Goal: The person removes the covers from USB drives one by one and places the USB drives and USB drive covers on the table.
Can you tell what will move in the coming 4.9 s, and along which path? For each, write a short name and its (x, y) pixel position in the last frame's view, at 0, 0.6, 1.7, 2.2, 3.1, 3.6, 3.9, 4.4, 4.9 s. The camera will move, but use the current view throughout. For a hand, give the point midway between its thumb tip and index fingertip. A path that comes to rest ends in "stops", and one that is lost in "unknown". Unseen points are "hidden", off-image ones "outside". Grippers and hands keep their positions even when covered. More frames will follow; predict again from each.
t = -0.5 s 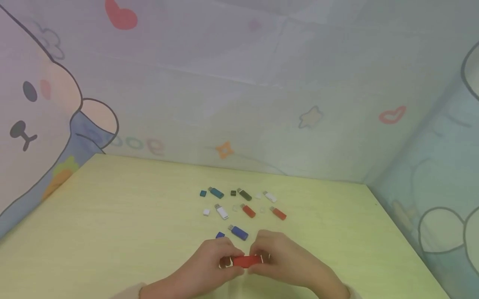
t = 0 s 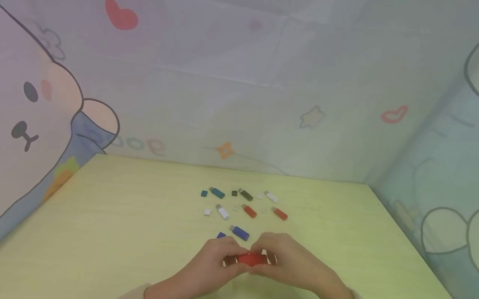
red USB drive with metal trim: (259, 259) (259, 260) (261, 266) (265, 260) (278, 245) (288, 228) (288, 221) (286, 216) (283, 215)
red USB cover with metal trim: (240, 259) (240, 261) (242, 266) (239, 260) (251, 240) (252, 223) (251, 215) (253, 210) (257, 211)
left hand: (251, 256) (250, 257) (251, 262) (247, 259) (256, 241) (256, 225) (256, 218) (257, 211) (261, 210)
right hand: (245, 258) (242, 257) (245, 261) (247, 256) (264, 242) (273, 226) (275, 219) (275, 213) (272, 212)

